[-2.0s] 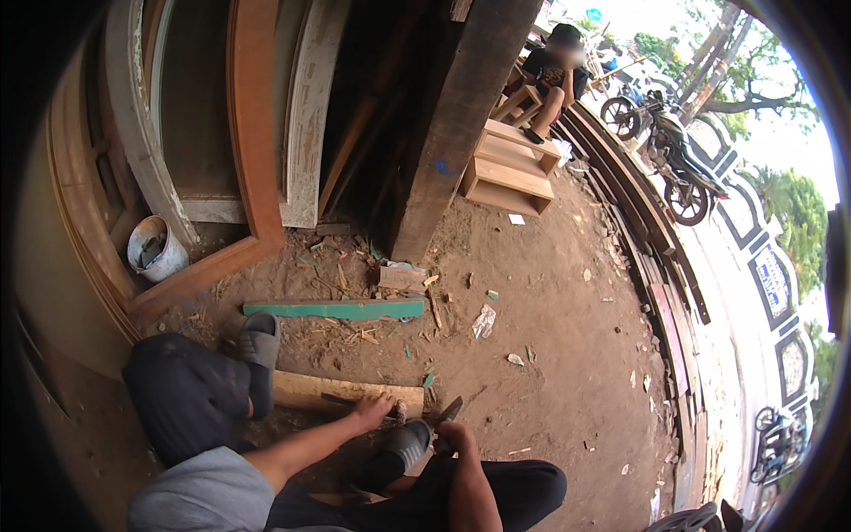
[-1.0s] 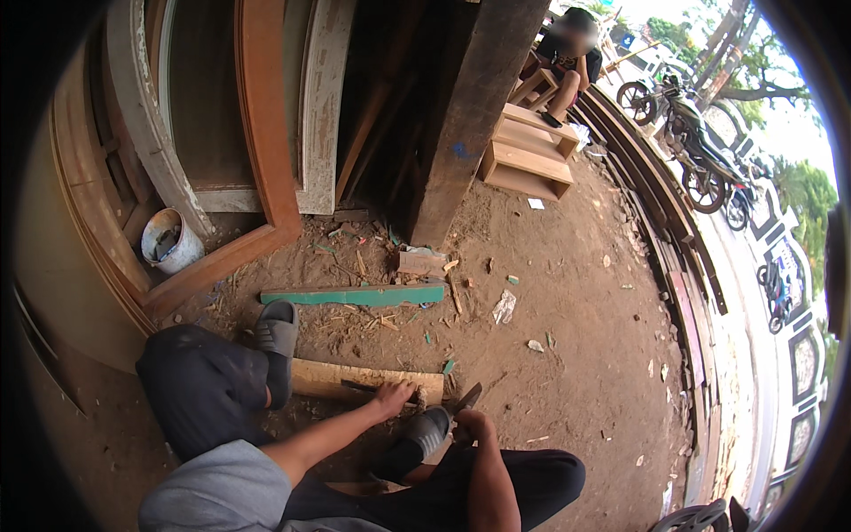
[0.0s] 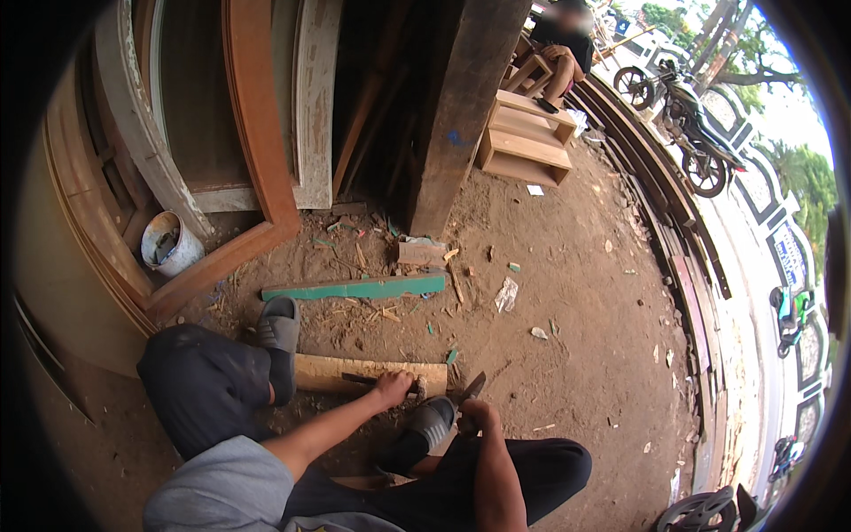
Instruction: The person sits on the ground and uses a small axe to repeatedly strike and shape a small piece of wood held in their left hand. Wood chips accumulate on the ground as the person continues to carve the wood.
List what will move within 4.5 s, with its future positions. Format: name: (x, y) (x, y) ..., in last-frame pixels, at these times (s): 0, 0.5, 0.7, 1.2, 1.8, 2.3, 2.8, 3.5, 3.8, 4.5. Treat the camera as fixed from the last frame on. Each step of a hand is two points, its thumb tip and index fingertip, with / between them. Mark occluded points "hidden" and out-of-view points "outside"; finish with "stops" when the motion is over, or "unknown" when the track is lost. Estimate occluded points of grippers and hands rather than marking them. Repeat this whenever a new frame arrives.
chisel with frayed wooden handle: (384, 383) (384, 383) (385, 384) (384, 385) (387, 383) (407, 340) (406, 350) (418, 354) (426, 354) (425, 360)
left hand: (401, 388)/(406, 381) (401, 387)/(405, 381) (402, 388)/(406, 383) (401, 389)/(405, 384) (406, 390)/(405, 375) (425, 332)/(419, 335) (426, 336)/(414, 344) (441, 339)/(429, 345) (442, 345)/(432, 349) (446, 353)/(441, 348)

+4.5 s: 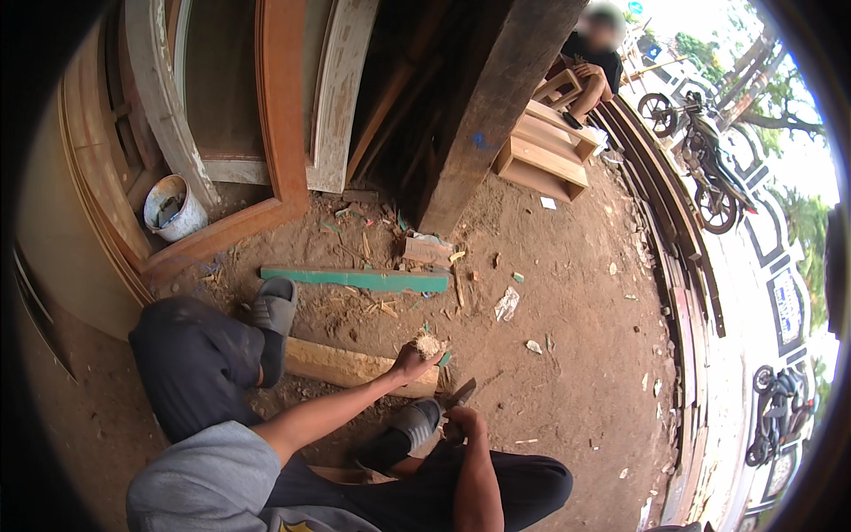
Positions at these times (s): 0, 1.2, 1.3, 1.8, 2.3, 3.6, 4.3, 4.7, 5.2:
small axe: (459, 404) (465, 376) (488, 346) (447, 340) (573, 204) (466, 401) stops
chisel with frayed wooden handle: (418, 360) (419, 348) (421, 347) (420, 345) (420, 348) (410, 343) stops
left hand: (440, 356)/(435, 350) (440, 341)/(436, 337) (442, 341)/(438, 339) (441, 339)/(435, 330) (437, 340)/(433, 339) (425, 327)/(422, 333) (416, 322)/(417, 326) stops
right hand: (443, 414)/(444, 422) (456, 383)/(457, 391) (477, 357)/(480, 362) (435, 361)/(443, 367) (533, 215)/(534, 238) (450, 413)/(450, 417) stops

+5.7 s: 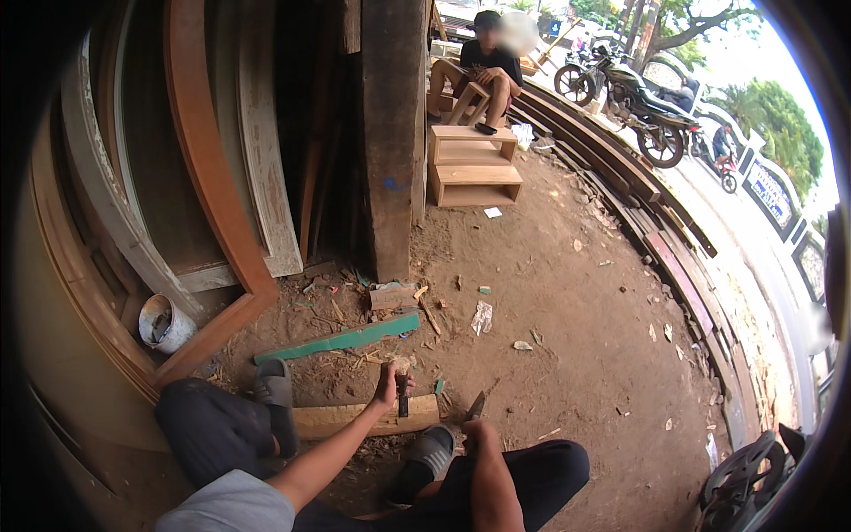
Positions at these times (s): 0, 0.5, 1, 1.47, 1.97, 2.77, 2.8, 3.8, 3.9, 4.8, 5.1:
small axe: (475, 415) (480, 418) (477, 417) (486, 416) (438, 358) (414, 366) (414, 363) (428, 358) (431, 328) (411, 386) (446, 278)
chisel with frayed wooden handle: (402, 384) (410, 386) (409, 385) (417, 384) (414, 389) (410, 393) (410, 391) (426, 385) (425, 387) (413, 393) (412, 389)
left hand: (395, 362)/(401, 368) (409, 365)/(411, 371) (407, 362)/(411, 369) (414, 363)/(418, 370) (428, 384)/(422, 385) (423, 390)/(420, 384) (423, 388)/(421, 381) (441, 377)/(440, 374) (439, 378)/(438, 374) (428, 378)/(429, 368) (425, 380)/(427, 373)
right hand: (462, 430)/(467, 434) (470, 434)/(471, 435) (469, 432)/(471, 435) (472, 435)/(475, 435) (425, 378)/(435, 387) (406, 387)/(422, 395) (406, 385)/(423, 392) (421, 374)/(432, 383) (422, 347)/(432, 358) (415, 391)/(425, 398) (434, 304)/(445, 309)

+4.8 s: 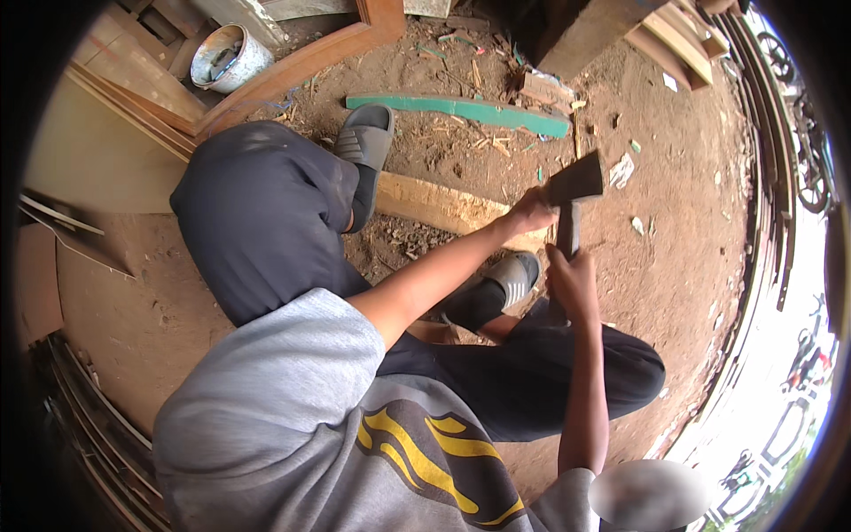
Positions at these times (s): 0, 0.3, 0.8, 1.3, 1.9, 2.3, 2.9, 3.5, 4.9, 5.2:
small axe: (569, 221) (730, 175) (621, 221) (595, 256) (577, 256) (589, 244) (757, 170) (710, 142) (746, 128) (584, 182)
chisel with frayed wooden handle: (536, 211) (538, 206) (532, 198) (519, 178) (539, 191) (541, 189) (546, 197) (543, 196) (538, 199) (542, 204)
left hand: (562, 207)/(568, 196) (559, 206)/(562, 199) (554, 202)/(555, 192) (543, 175)/(533, 178) (565, 187)/(553, 190) (561, 191)/(557, 187) (567, 191)/(563, 193) (565, 196)/(562, 193) (559, 200)/(553, 191) (561, 195)/(559, 187)
right hand: (573, 231)/(576, 243) (705, 188)/(697, 194) (601, 234)/(601, 246) (581, 256)/(578, 267) (565, 258)/(564, 268) (577, 247)/(573, 259) (743, 163)/(728, 181) (693, 143)/(687, 165) (709, 123)/(695, 154) (568, 194)/(573, 214)

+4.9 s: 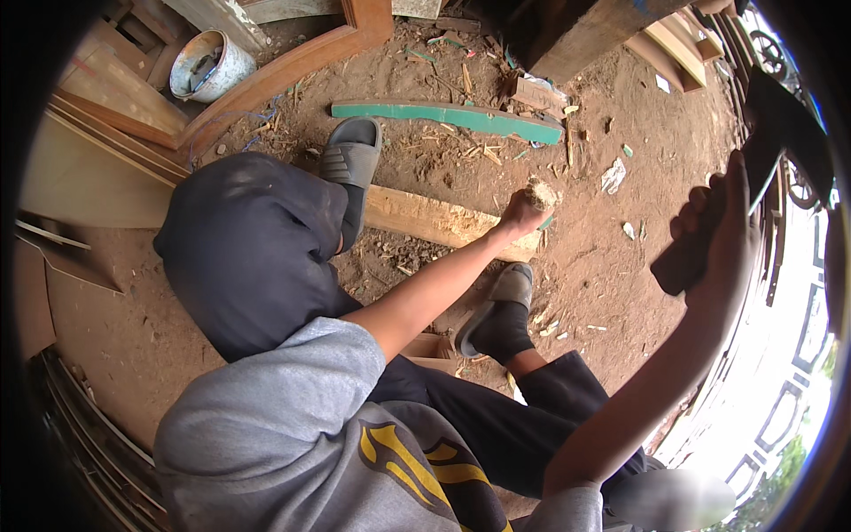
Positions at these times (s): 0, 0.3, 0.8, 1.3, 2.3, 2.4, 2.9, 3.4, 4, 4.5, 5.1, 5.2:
small axe: (755, 166) (580, 202) (566, 214) (695, 297) (732, 345) (730, 345) (729, 351) (728, 344) (716, 315) (686, 329) (678, 339) (678, 334)
chisel with frayed wooden handle: (529, 210) (534, 215) (531, 214) (519, 198) (467, 239) (465, 237) (465, 233) (458, 224) (462, 233) (463, 221) (462, 242) (458, 244)
left hand: (551, 211)/(545, 201) (553, 206)/(551, 197) (554, 210)/(549, 205) (542, 189)/(534, 195) (479, 252)/(490, 242) (476, 251)/(490, 245) (476, 248)/(484, 241) (478, 237)/(489, 225) (476, 239)/(482, 230) (479, 235)/(485, 225) (475, 253)/(483, 246) (473, 253)/(482, 246)
right hand: (719, 159)/(700, 186) (565, 214)/(568, 234) (547, 243)/(554, 257) (680, 317)/(667, 332) (726, 352)/(709, 352) (725, 349)/(708, 348) (726, 354)/(709, 351) (726, 346)/(709, 344) (725, 323)/(722, 330) (703, 330)/(701, 334) (696, 337)/(692, 342) (697, 333)/(692, 336)

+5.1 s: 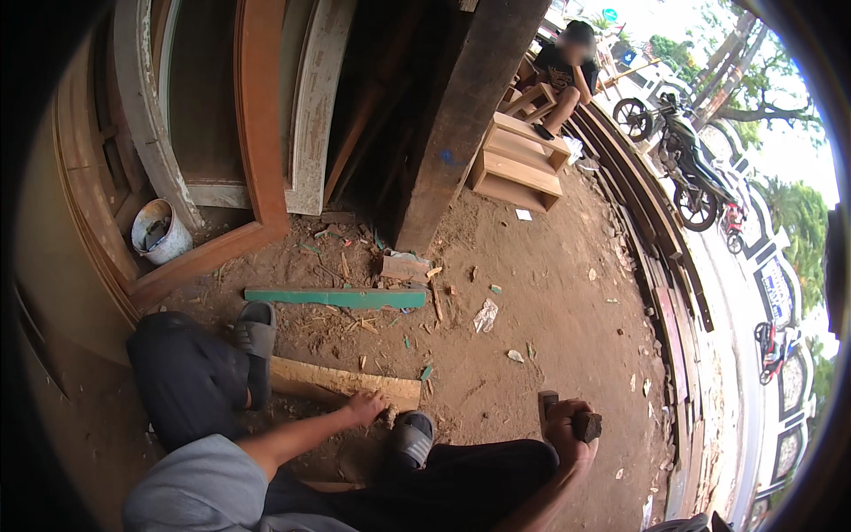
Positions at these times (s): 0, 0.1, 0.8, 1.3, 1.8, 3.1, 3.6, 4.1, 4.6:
small axe: (562, 414) (559, 410) (544, 410) (550, 406) (572, 430) (568, 422) (567, 422) (563, 414) (499, 375)
chisel with frayed wooden handle: (359, 403) (357, 405) (368, 396) (368, 393) (401, 359) (395, 368) (392, 364) (390, 364) (397, 365)
left hand: (372, 410)/(378, 403) (372, 411)/(378, 404) (382, 401)/(388, 397) (382, 400)/(387, 395) (426, 351)/(422, 344) (420, 359)/(408, 364) (417, 354)/(406, 362) (412, 354)/(398, 365) (419, 358)/(416, 358)
right hand: (579, 403)/(581, 409) (579, 399)/(578, 404) (562, 398)/(563, 401) (568, 394)/(569, 397) (597, 419)/(589, 415) (590, 410)/(585, 404) (593, 411)/(586, 406) (581, 403)/(580, 409) (486, 385)/(484, 393)

